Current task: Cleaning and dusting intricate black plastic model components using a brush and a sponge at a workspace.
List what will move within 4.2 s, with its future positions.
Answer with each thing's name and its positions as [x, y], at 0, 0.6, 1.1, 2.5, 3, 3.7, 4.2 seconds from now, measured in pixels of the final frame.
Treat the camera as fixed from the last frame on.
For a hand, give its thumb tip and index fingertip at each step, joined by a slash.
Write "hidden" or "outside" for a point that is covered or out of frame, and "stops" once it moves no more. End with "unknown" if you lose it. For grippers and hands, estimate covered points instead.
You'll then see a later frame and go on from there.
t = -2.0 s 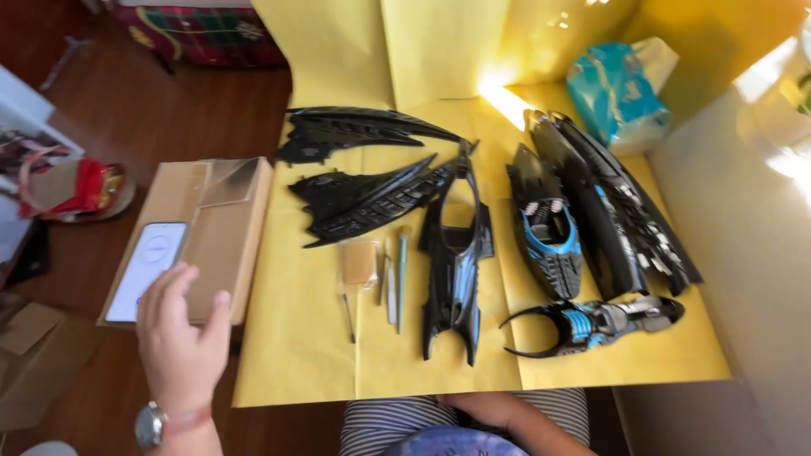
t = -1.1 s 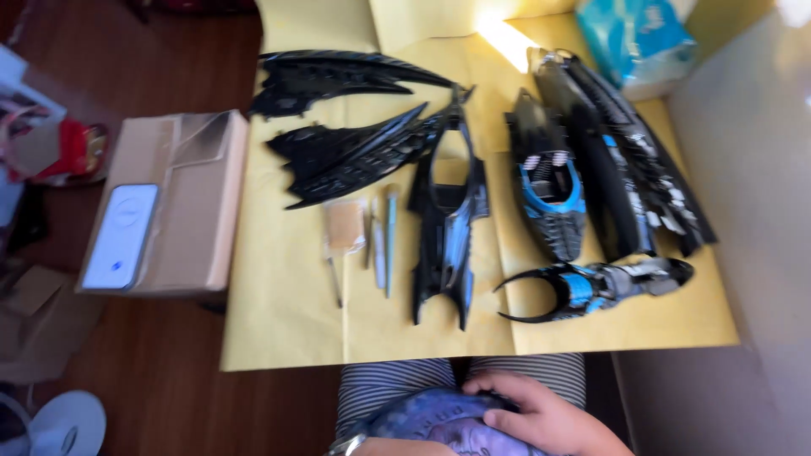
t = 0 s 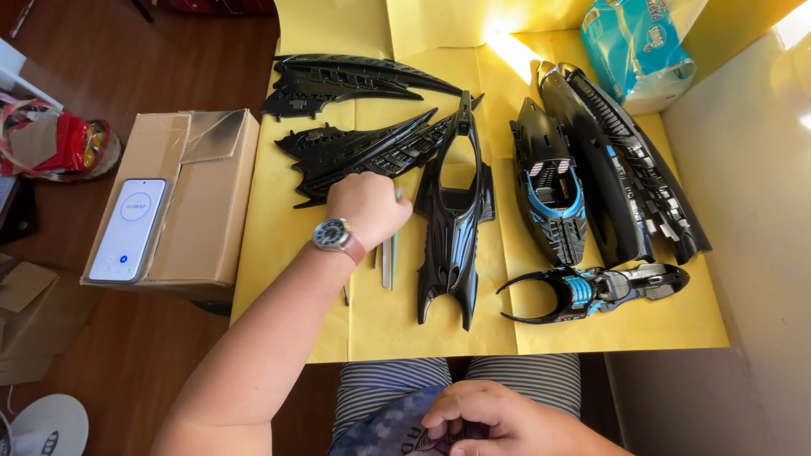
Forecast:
green-handled brush: [395, 241] [482, 330] [636, 343] outside [579, 116] [614, 128] [551, 197]
black model body shell with oval opening: [452, 215] [452, 215] [449, 213] [456, 107] [439, 106] [430, 117] [439, 129]
left hand: [398, 196]/[382, 215] [473, 278]/[476, 305] [441, 159]/[431, 175] [449, 189]/[437, 145] [432, 165]/[427, 144] [431, 186]/[407, 143] [427, 197]/[397, 146]
right hand: [453, 451]/[427, 430] [472, 368]/[476, 344] [640, 348]/[631, 335] outside [573, 133]/[578, 115] [579, 130]/[573, 127] [547, 190]/[536, 181]

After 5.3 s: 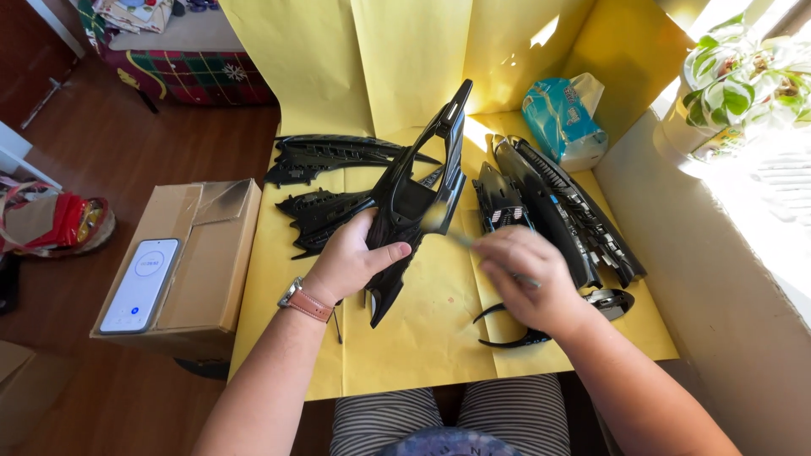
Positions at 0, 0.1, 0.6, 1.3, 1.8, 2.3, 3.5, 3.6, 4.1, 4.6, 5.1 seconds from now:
green-handled brush: [482, 251] [482, 253] [466, 270] [572, 150] [534, 201] [505, 209] [470, 179] [490, 155] [467, 180] [439, 206] [430, 210]
black model body shell with oval opening: [416, 203] [414, 203] [422, 197] [418, 221] [405, 204] [408, 209] [410, 208] [412, 208] [408, 204] [402, 186] [403, 184]
left hand: [413, 248]/[398, 217] [413, 248]/[396, 217] [414, 255]/[392, 210] [400, 282]/[381, 233] [378, 253]/[363, 215] [381, 255]/[373, 212] [375, 220]/[383, 198] [375, 220]/[383, 198] [371, 222]/[380, 197] [381, 242]/[363, 194] [387, 240]/[364, 194]
right hand: [483, 264]/[476, 254] [488, 258]/[481, 247] [473, 265]/[466, 259] [557, 167]/[552, 157] [519, 211]/[514, 201] [496, 222]/[490, 211] [469, 162]/[470, 163] [480, 160]/[482, 162] [456, 173]/[462, 182] [429, 225]/[431, 227] [425, 228]/[422, 223]

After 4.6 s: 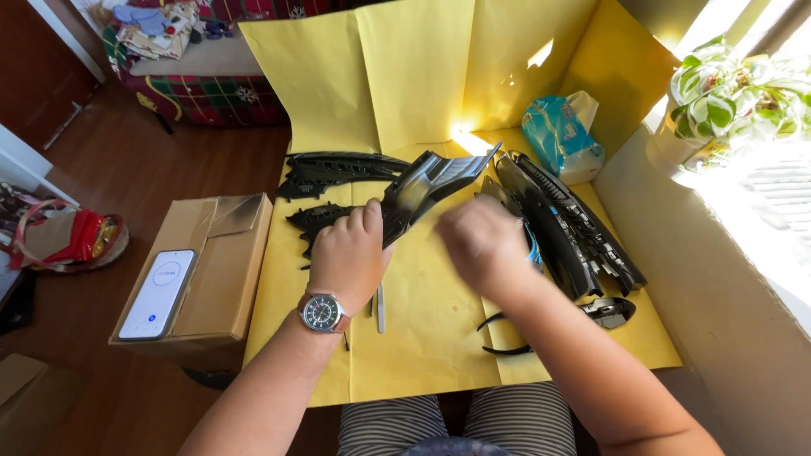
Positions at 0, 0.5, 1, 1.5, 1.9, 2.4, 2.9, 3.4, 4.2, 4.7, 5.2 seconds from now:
green-handled brush: [444, 213] [435, 217] [426, 244] [435, 234] [459, 216] [426, 266] [402, 286] [424, 263] [403, 284] [406, 296] [463, 233]
black model body shell with oval opening: [408, 196] [409, 194] [409, 187] [394, 180] [376, 181] [355, 175] [330, 170] [327, 167] [321, 168] [320, 168] [376, 202]
left hand: [388, 250]/[371, 204] [393, 248]/[372, 204] [392, 243]/[365, 201] [389, 240]/[352, 199] [389, 225]/[368, 200] [367, 214]/[353, 194] [370, 209]/[340, 194] [371, 208]/[341, 197] [367, 205]/[335, 201] [364, 207]/[334, 196] [361, 241]/[375, 223]
right hand: [434, 230]/[436, 233] [430, 234]/[428, 229] [428, 242]/[426, 239] [431, 245]/[428, 241] [457, 223]/[451, 216] [428, 267]/[423, 264] [399, 299]/[393, 291] [426, 269]/[423, 264] [405, 289]/[400, 286] [403, 302]/[402, 299] [469, 244]/[459, 242]

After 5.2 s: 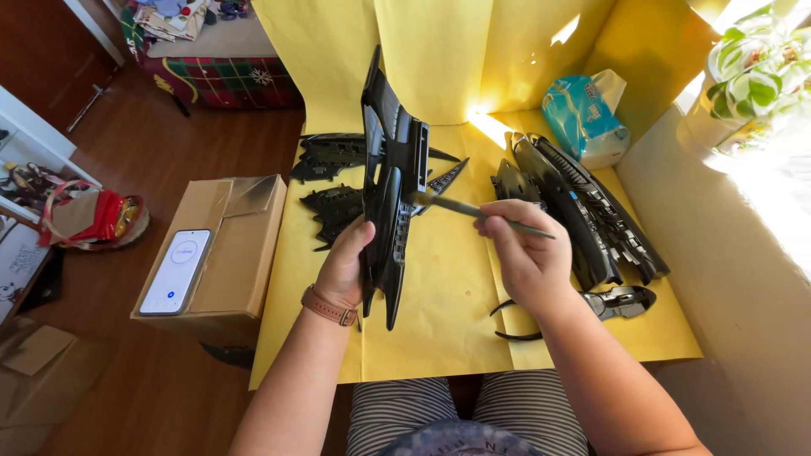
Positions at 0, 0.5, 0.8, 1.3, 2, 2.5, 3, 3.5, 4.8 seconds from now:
green-handled brush: [482, 215] [467, 249] [471, 245] [534, 163] [468, 216] [450, 222] [472, 304] [496, 253] [449, 339]
black model body shell with oval opening: [392, 184] [407, 194] [415, 202] [419, 216] [414, 244] [406, 268] [379, 252] [390, 244] [362, 229]
left hand: [377, 223]/[390, 205] [391, 233]/[404, 216] [397, 240]/[407, 219] [395, 255]/[409, 228] [375, 284]/[446, 282] [401, 318]/[426, 284] [361, 292]/[404, 267] [379, 290]/[400, 257] [336, 258]/[386, 231]
right hand: [487, 227]/[477, 225] [474, 249]/[466, 251] [478, 231]/[474, 237] [528, 174]/[523, 169] [447, 210]/[442, 194] [428, 227]/[444, 210] [497, 294]/[480, 288] [505, 280]/[495, 266] [464, 349]/[449, 337]

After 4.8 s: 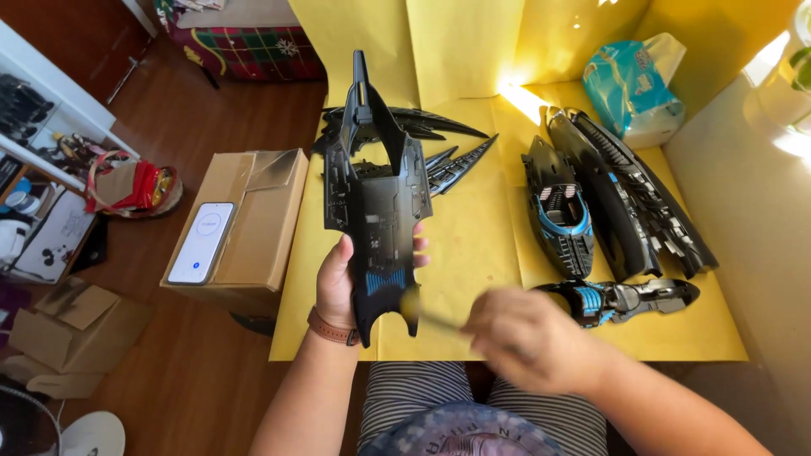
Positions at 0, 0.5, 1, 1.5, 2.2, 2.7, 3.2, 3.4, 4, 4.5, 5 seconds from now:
green-handled brush: [463, 329] [452, 333] [546, 199] [551, 213] [540, 183] [550, 204] [475, 288] [486, 240] [461, 313] [523, 192] [454, 195]
black model body shell with oval opening: [378, 209] [398, 190] [412, 209] [417, 221] [440, 243] [384, 231] [385, 241] [389, 240] [341, 266] [284, 298] [259, 304]
left hand: [348, 239]/[403, 211] [380, 222]/[417, 197] [382, 237]/[425, 209] [391, 250]/[430, 226] [410, 285]/[438, 243] [348, 255]/[414, 250] [358, 254]/[416, 232] [356, 256]/[418, 226] [312, 283]/[371, 242] [261, 325]/[312, 281] [238, 337]/[287, 288]
right hand: [478, 341]/[463, 327] [465, 337]/[450, 321] [547, 222]/[534, 207] [548, 238]/[533, 225] [574, 180]/[560, 164] [587, 211]/[566, 196] [494, 281]/[473, 283] [496, 243]/[483, 239] [472, 311]/[454, 307] [514, 200]/[510, 193] [429, 240]/[385, 235]

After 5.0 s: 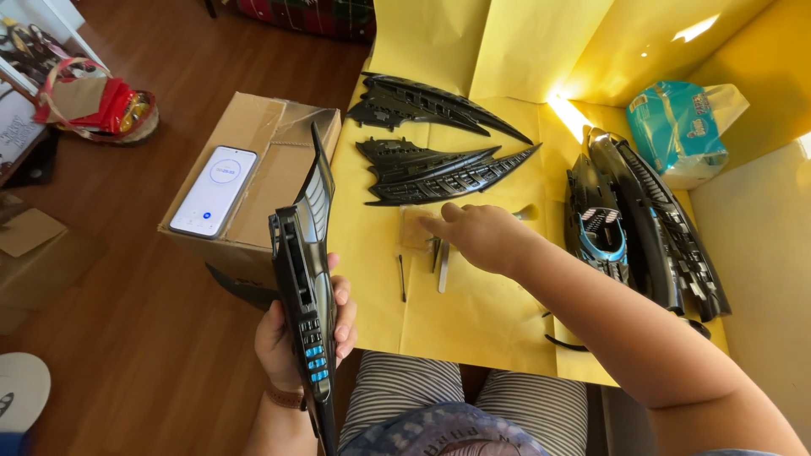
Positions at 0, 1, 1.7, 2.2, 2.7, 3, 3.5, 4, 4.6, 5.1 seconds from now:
black model body shell with oval opening: [304, 272] [303, 266] [378, 251] [430, 261] [412, 257] [390, 257] [335, 266] [328, 269] [431, 214] [481, 205]
black and blue pincer-shaped model part: [577, 342] [577, 342] [577, 342] [599, 336] [608, 344] [639, 305] [561, 89] [547, 110] [572, 103] [572, 103]
metal tweezers: [442, 260] [373, 254] [382, 240] stops
tan sponge in clear wrapper: [417, 229] [361, 224] [364, 222] stops
small black swab: [402, 277] [361, 276] hidden hidden hidden hidden hidden hidden [370, 273] [370, 273]
left hand: [279, 305]/[334, 260] [282, 294]/[333, 257] [357, 275]/[393, 253] [414, 275]/[442, 256] [392, 271]/[437, 278] [370, 275]/[420, 278] [316, 300]/[373, 300] [309, 302]/[364, 302] [432, 231]/[440, 213] [486, 239]/[483, 227]
right hand: [470, 235]/[421, 220] [395, 228]/[382, 222] [564, 223]/[554, 196] [610, 360]/[621, 317] [611, 364]/[612, 314] [638, 324]/[658, 270] [551, 103]/[545, 66] [550, 121]/[539, 82] [542, 218]/[543, 174] [505, 294]/[492, 279]

